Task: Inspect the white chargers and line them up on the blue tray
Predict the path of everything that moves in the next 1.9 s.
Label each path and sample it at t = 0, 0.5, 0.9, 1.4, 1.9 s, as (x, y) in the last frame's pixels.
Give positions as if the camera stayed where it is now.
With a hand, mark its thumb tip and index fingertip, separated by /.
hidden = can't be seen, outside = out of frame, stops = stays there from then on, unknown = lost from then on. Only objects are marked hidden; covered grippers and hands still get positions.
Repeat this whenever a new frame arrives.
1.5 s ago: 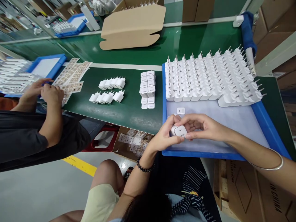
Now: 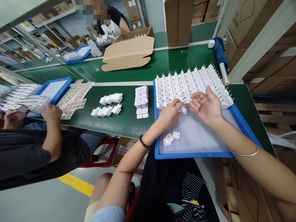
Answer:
white charger: (117, 109) (117, 109) (117, 109) (116, 111) (130, 120)
left hand: (179, 112)/(185, 106) (140, 116)/(142, 114) (133, 125)/(131, 120) (123, 114)/(121, 108) (128, 125)/(130, 114)
right hand: (211, 80)/(194, 98) (171, 123)/(169, 120) (172, 123)/(172, 120) (172, 124)/(178, 125) (172, 122)/(178, 125)

